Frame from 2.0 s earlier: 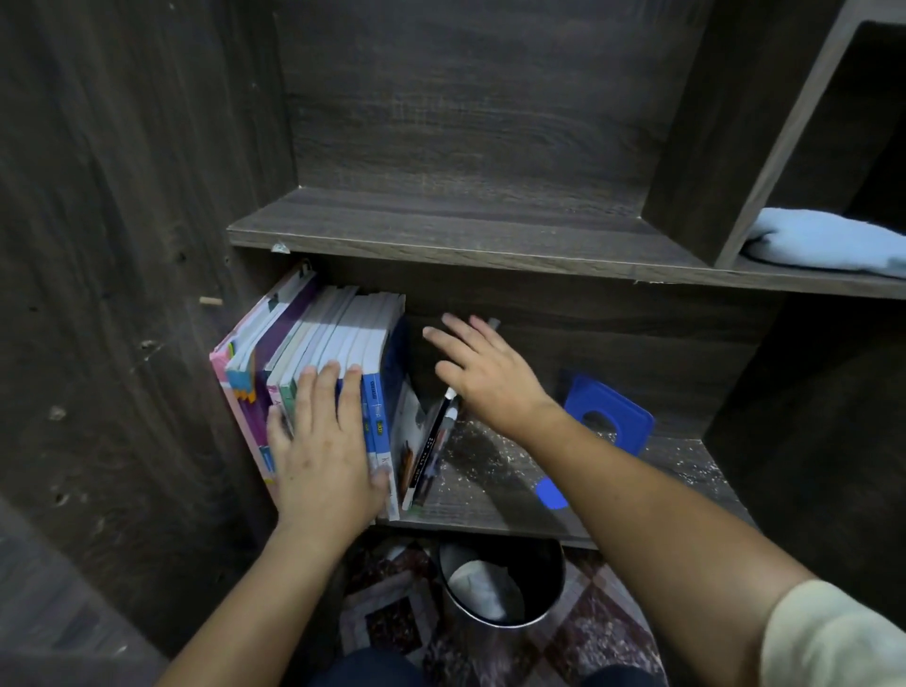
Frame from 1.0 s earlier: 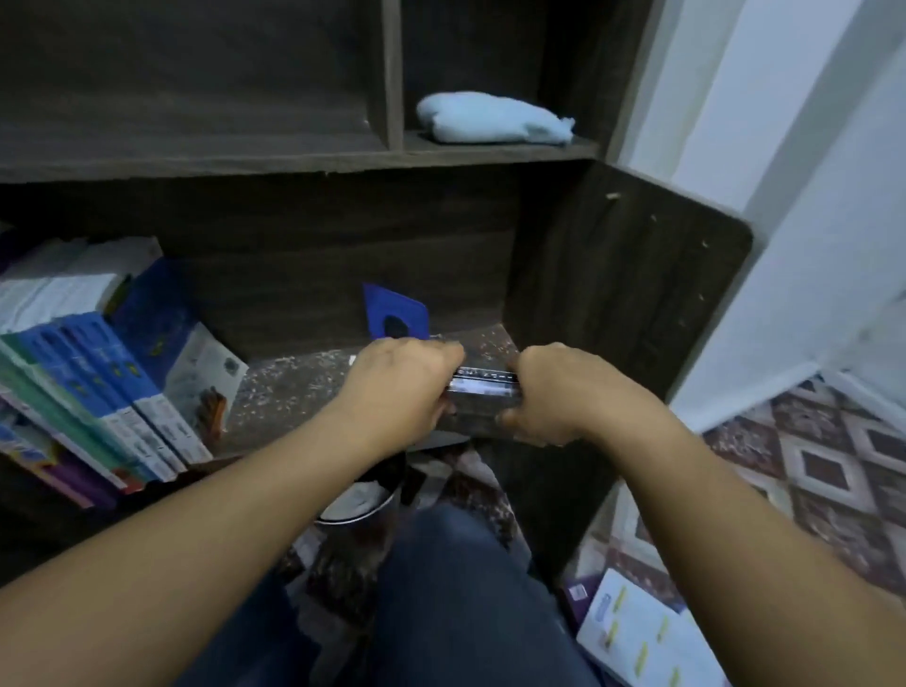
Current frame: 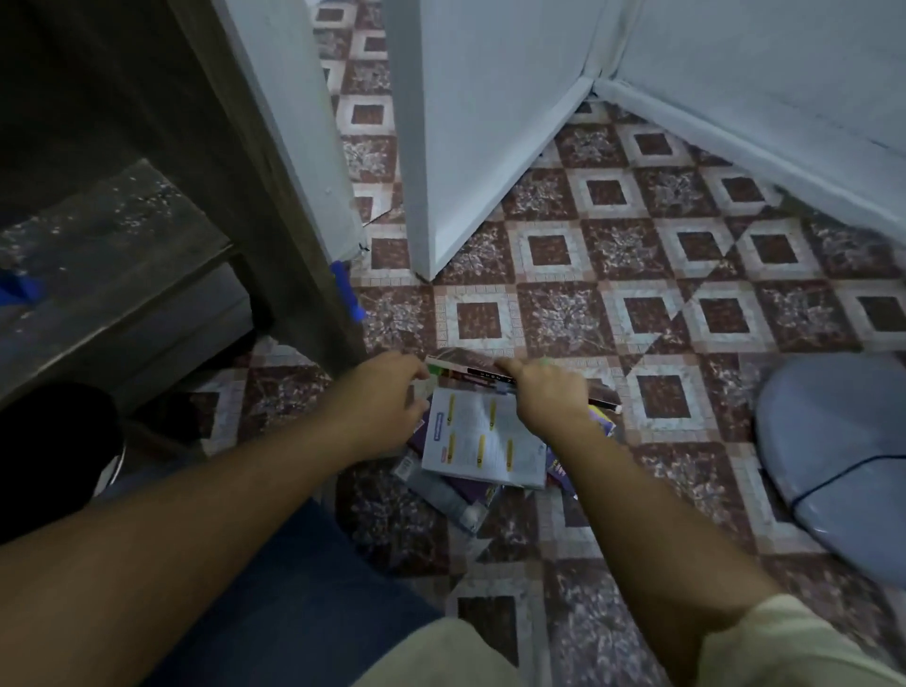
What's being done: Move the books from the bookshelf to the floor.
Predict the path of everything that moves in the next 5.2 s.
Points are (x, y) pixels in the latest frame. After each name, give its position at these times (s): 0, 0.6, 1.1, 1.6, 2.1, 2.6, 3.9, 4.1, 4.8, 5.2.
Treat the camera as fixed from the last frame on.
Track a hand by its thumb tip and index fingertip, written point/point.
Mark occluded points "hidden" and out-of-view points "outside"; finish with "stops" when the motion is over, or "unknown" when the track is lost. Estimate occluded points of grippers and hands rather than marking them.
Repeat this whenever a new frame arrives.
thin dark HOT TIPS books: (488, 377) (513, 414) (509, 468) stops
blue and white Kimia and Biologi books: outside outside outside outside outside outside outside outside (268, 445) (504, 406)
left hand: (429, 393)/(430, 367) (417, 426)/(417, 401) (363, 395)/(356, 370) outside unknown
right hand: (535, 381)/(500, 348) (513, 472)/(482, 428) (429, 391)/(428, 370) outside outside unknown

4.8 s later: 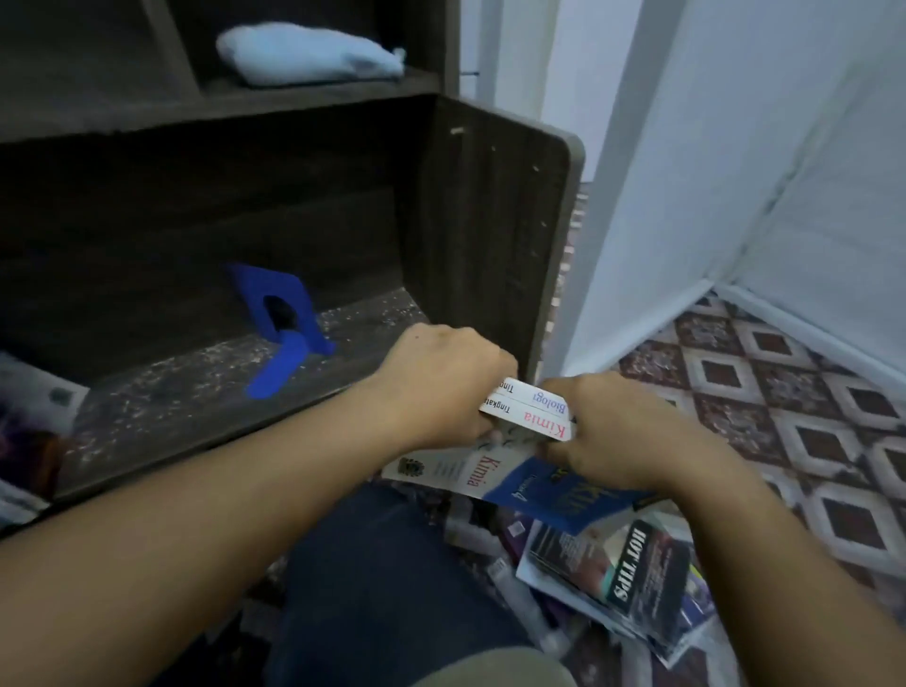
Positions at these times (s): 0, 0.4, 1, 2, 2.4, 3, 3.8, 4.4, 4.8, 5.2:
blue and white Kimia and Biologi books: (527, 453) (636, 500) (632, 512) (598, 561) stops
blue and white Kimia and Fizik books: (28, 432) (28, 432) (28, 432) (28, 432) (28, 432) (28, 432) outside outside (140, 343) (423, 410)
left hand: (515, 419)/(512, 379) (578, 455)/(584, 441) (576, 492)/(577, 464) (463, 463)/(459, 431) (261, 414)/(251, 372) outside outside outside (152, 365)/(122, 328) (426, 383)/(409, 349)
right hand: (538, 441)/(542, 424) (645, 489)/(627, 468) (621, 559)/(603, 513) (525, 429)/(528, 420) (317, 380)/(327, 364) outside outside (42, 285)/(18, 244) (255, 321)/(259, 265) (457, 397)/(454, 348)

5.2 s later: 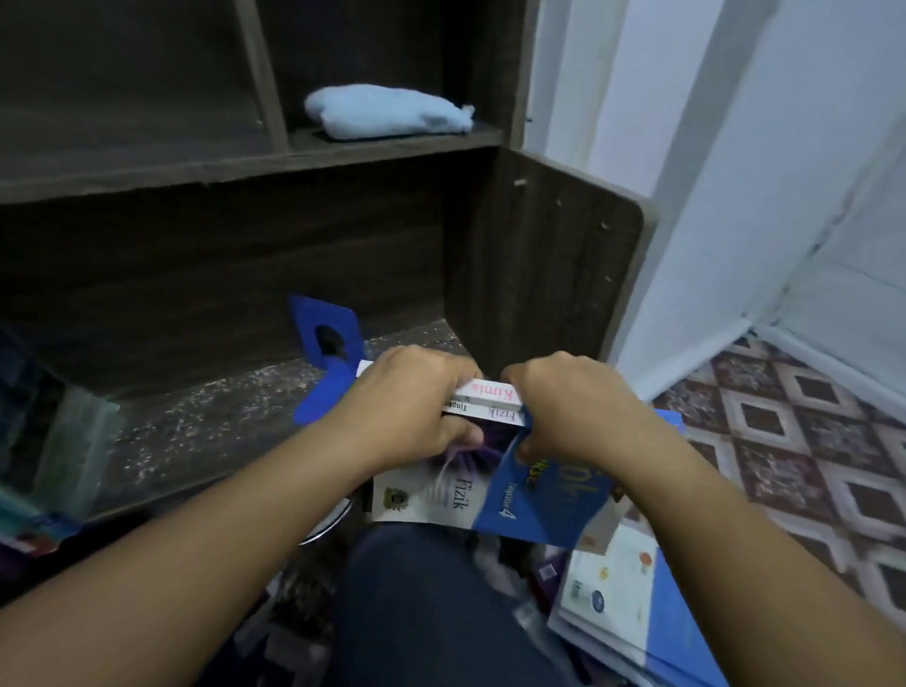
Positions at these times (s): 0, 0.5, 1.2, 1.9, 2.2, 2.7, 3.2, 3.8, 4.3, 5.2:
blue and white Kimia and Fizik books: (488, 460) (659, 559) (652, 571) (632, 587) stops
green and teal PBD Plus workbooks: (42, 439) (42, 439) (42, 439) (42, 439) (42, 439) (42, 439) (42, 439) (42, 439) (53, 413) (369, 417)
left hand: (487, 431)/(472, 395) (636, 511)/(633, 489) (605, 526)/(602, 494) (538, 501)/(536, 478) (463, 446)/(460, 428) (122, 412)/(108, 379) outside outside outside (341, 404)/(333, 377)
right hand: (516, 445)/(513, 395) (686, 541)/(684, 519) (658, 626)/(637, 580) (620, 547)/(617, 537) (519, 440)/(520, 424) (206, 377)/(208, 349) outside outside (32, 369)/outside (375, 420)/(368, 388)

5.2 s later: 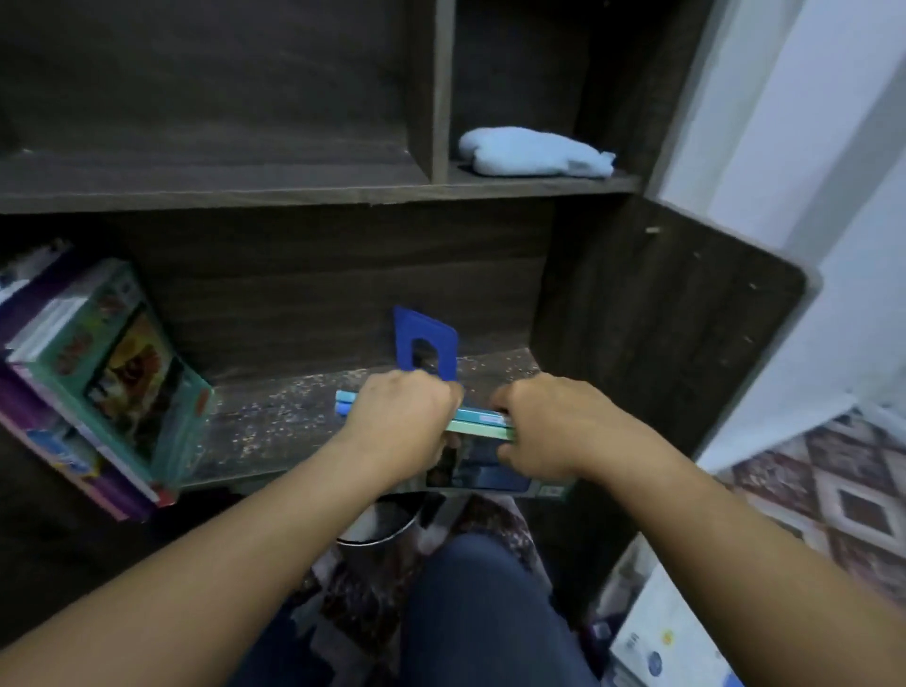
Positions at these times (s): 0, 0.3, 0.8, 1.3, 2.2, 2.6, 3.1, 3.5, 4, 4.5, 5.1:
green and teal PBD Plus workbooks: (474, 436) (654, 531) (790, 593) (719, 653) (694, 665) stops
green workbook and white Anjakan book: (120, 380) (120, 380) (120, 380) (120, 380) (120, 380) (120, 380) (120, 380) (120, 380) (122, 397) (198, 381) (360, 390)
left hand: (457, 420)/(451, 393) (648, 515)/(633, 475) (670, 564)/(663, 526) (679, 601)/(672, 566) (519, 480)/(509, 454) (286, 414)/(274, 385) (42, 442)/outside (49, 455)/outside (48, 462)/outside (105, 453)/(3, 368) (270, 390)/(272, 368)
right hand: (491, 441)/(482, 409) (681, 524)/(645, 503) (823, 585)/(789, 567) outside/(703, 663) (575, 479)/(574, 455) (369, 397)/(374, 363) (140, 385)/(139, 356) (94, 372)/(19, 320) (115, 342)/(59, 309) (204, 338)/(195, 336) (389, 351)/(399, 327)

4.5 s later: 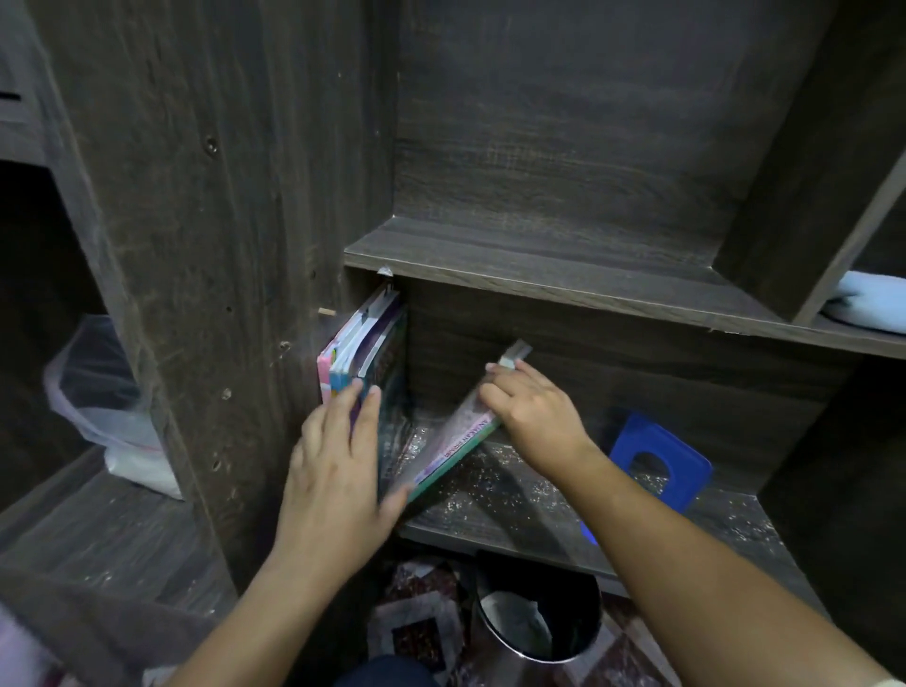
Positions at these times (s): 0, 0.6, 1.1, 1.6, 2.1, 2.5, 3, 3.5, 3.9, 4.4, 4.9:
green workbook and white Anjakan book: (456, 436) (644, 519) outside outside outside outside outside outside stops
left hand: (407, 496)/(367, 397) (561, 489)/(562, 464) (795, 630)/(781, 593) outside outside outside outside outside (677, 584)/(668, 537) (430, 451)/(415, 405) (375, 446)/(341, 378)
right hand: (496, 409)/(487, 404) (720, 502)/(742, 480) (903, 686)/(861, 635) outside outside outside outside outside (806, 625)/(784, 575) (522, 463)/(515, 431) (444, 419)/(432, 392)

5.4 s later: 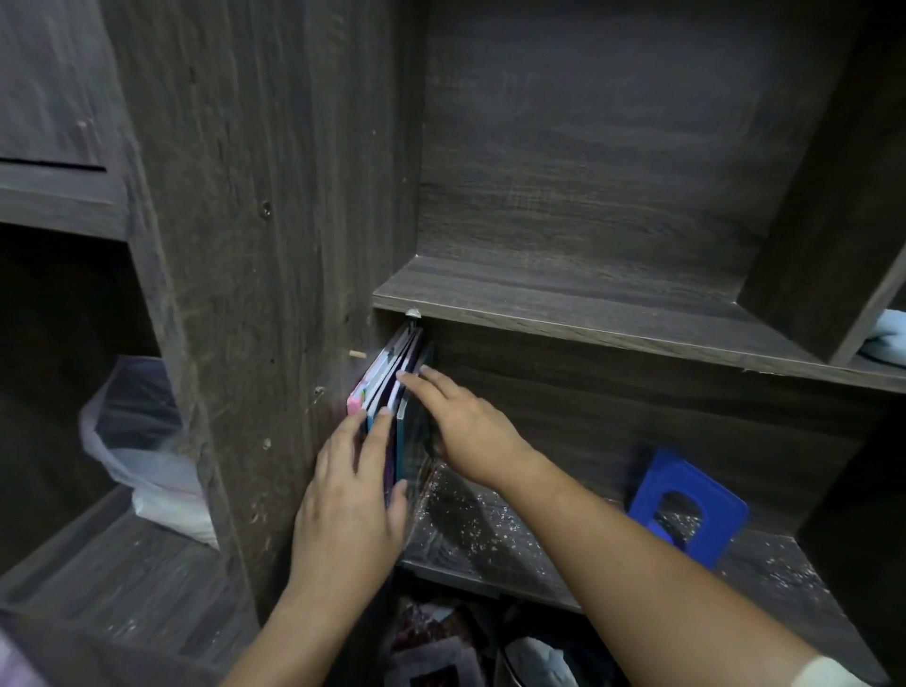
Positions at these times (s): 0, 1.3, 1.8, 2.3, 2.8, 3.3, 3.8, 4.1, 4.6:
teal and purple workbooks: (408, 418) (561, 465) (797, 641) outside outside outside outside outside hidden
left hand: (400, 496)/(383, 421) (517, 520)/(515, 492) (801, 617)/(784, 590) outside outside outside outside outside (629, 544)/(601, 498)
right hand: (442, 428)/(402, 368) (615, 467)/(653, 450) (898, 649)/(896, 604) outside outside outside outside outside (740, 554)/(725, 525)

